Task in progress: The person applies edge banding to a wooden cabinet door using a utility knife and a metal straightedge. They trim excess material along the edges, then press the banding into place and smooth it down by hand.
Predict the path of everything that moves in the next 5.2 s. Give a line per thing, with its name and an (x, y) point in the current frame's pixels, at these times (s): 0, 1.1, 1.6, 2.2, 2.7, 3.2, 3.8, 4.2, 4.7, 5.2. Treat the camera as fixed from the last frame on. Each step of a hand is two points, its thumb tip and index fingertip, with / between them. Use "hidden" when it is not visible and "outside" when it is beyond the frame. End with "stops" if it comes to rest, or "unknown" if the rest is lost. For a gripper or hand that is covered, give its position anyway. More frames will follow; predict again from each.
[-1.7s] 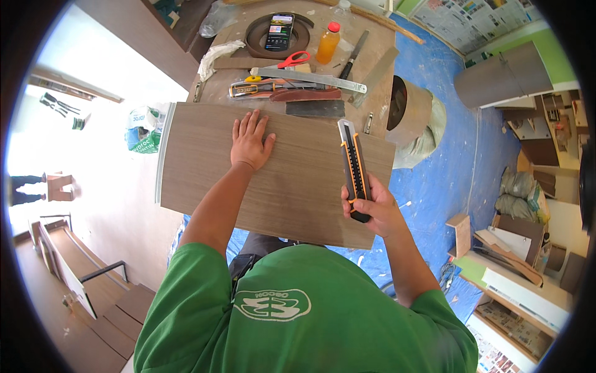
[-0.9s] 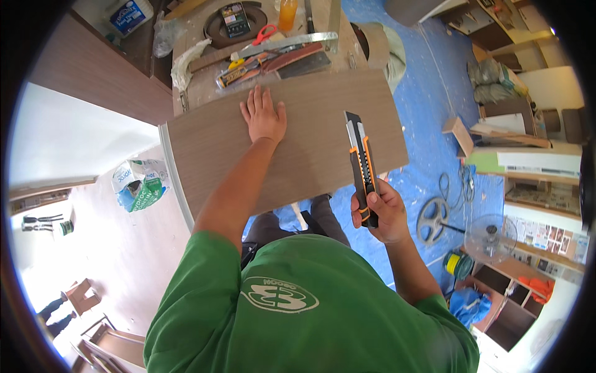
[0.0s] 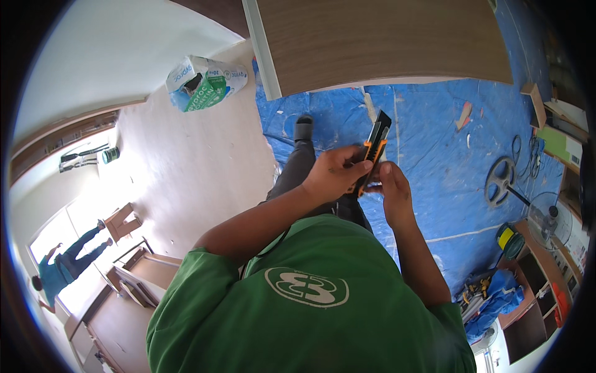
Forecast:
black and orange utility knife: (372, 155) (305, 135) (305, 138) (304, 137) (302, 140) (297, 139) stops
left hand: (369, 164)/(363, 164) (276, 97)/(289, 95) stops
right hand: (387, 163)/(370, 163) (313, 105)/(310, 115) (311, 106)/(310, 118) (309, 105)/(308, 117) (304, 107)/(304, 120) stops

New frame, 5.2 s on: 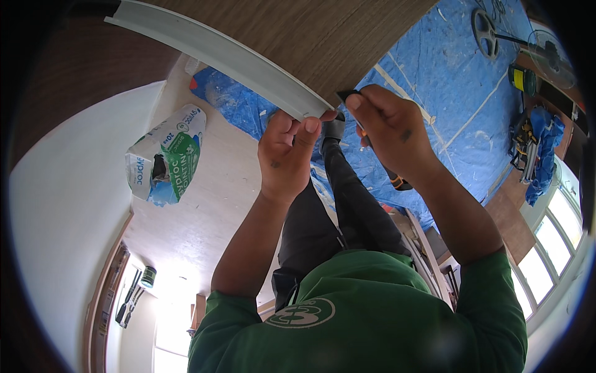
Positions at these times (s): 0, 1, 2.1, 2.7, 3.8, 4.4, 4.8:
left hand: (315, 119)/(320, 103) (314, 120)/(319, 104) (322, 115)/(325, 98) (337, 121)/(332, 98) (375, 128)/(371, 106) (368, 121)/(368, 103) (368, 118)/(369, 100)
right hand: (351, 102)/(359, 121) (347, 104)/(357, 125) (351, 98)/(355, 116) (351, 99)/(354, 120) (363, 105)/(361, 117) (356, 101)/(355, 114) (355, 97)/(356, 113)

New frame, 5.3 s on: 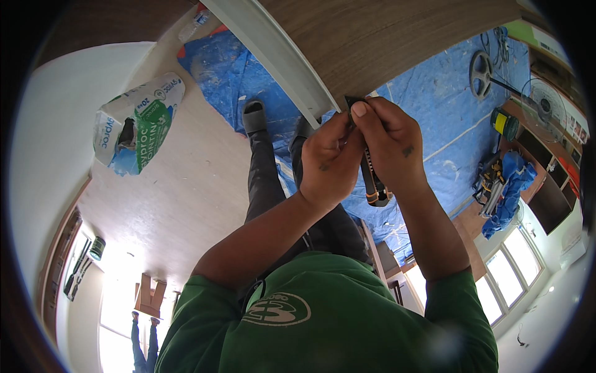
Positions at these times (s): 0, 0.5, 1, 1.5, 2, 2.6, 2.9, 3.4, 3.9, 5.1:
black and orange utility knife: (367, 159) (368, 156) (365, 158) (364, 162) (386, 176) (383, 182) (381, 185) (368, 175) (357, 163) (372, 165)
left hand: (360, 129)/(366, 114) (361, 128)/(366, 118) (361, 130)/(364, 122) (359, 131)/(361, 123) (329, 130)/(331, 113) (325, 110)/(328, 109) (312, 96)/(316, 93) (324, 150)/(330, 148) (297, 137)/(283, 103) (321, 118)/(321, 123)
right hand: (357, 106)/(353, 122) (358, 103)/(356, 123) (354, 105)/(353, 125) (352, 106)/(348, 126) (390, 129)/(381, 142) (386, 143)/(378, 154) (383, 144)/(375, 155) (368, 127)/(360, 145) (345, 110)/(346, 129) (377, 120)/(364, 134)

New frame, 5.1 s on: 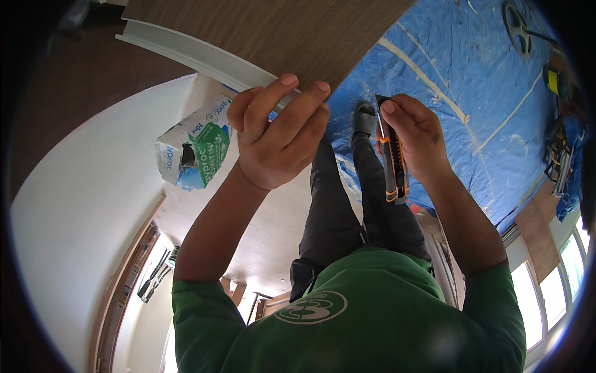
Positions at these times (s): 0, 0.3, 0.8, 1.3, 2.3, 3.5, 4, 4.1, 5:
black and orange utility knife: (391, 151) (390, 151) (367, 140) (351, 139) (359, 138) (332, 122) (328, 145) stops
left hand: (318, 116)/(318, 121) (317, 118)/(317, 122) (299, 115)/(298, 106) (294, 120)/(293, 107) (373, 169)/(356, 134) (343, 127)/(339, 114) (327, 155)/(323, 144) stops
right hand: (384, 102)/(378, 120) (383, 101)/(377, 118) (341, 110)/(349, 108) (331, 107)/(334, 111) (375, 70)/(349, 119) (338, 106)/(325, 113) (335, 110)/(336, 106) (334, 107)/(335, 104) (341, 102)/(339, 106)

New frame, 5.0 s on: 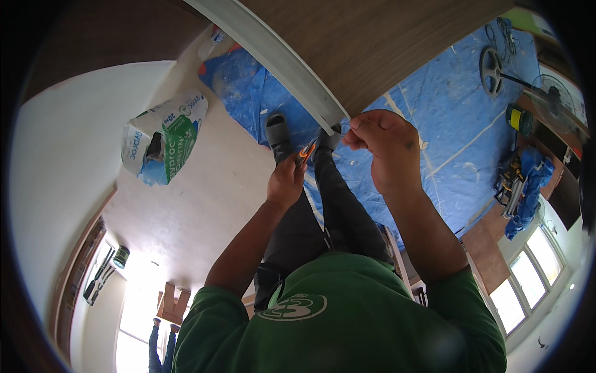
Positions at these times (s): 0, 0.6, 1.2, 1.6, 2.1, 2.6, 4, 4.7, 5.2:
black and orange utility knife: (305, 155) (285, 156) (279, 155) (275, 160) (261, 167) (281, 167) hidden hidden hidden
left hand: (302, 165)/(300, 156) (285, 167)/(282, 158) (280, 166)/(276, 160) (275, 172)/(272, 163) (257, 184)/(254, 181) (284, 172)/(277, 167) unknown
right hand: (358, 118)/(351, 120) (365, 121)/(362, 126) (360, 111)/(354, 116) (355, 105)/(352, 111) (378, 138)/(374, 152) (393, 199)/(391, 201) (475, 141)/(473, 139) (498, 81)/(498, 89) unknown

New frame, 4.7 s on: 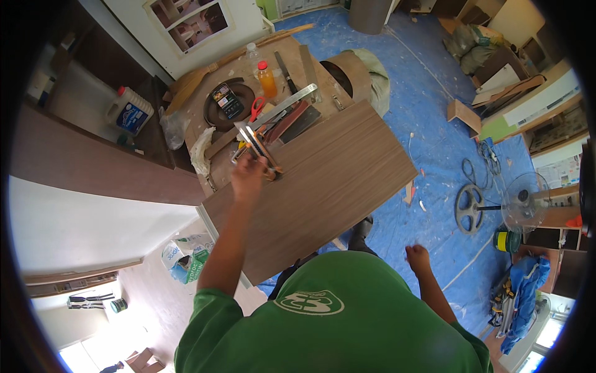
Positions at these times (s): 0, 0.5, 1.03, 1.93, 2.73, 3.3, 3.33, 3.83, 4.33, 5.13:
black and orange utility knife: (258, 151) (356, 146) (356, 80) (285, 76) (278, 78) stops
left hand: (265, 158)/(259, 157) (362, 159)/(347, 157) (283, 180)/(263, 183) unknown
right hand: (406, 249)/(408, 255) (367, 168)/(367, 155) (358, 96)/(359, 99) (276, 79)/(285, 82) (273, 84)/(276, 74) (306, 72)/(305, 73) (312, 72)/(310, 74) (397, 115)/(396, 109) (415, 177)/(417, 179) (417, 174)/(419, 176)

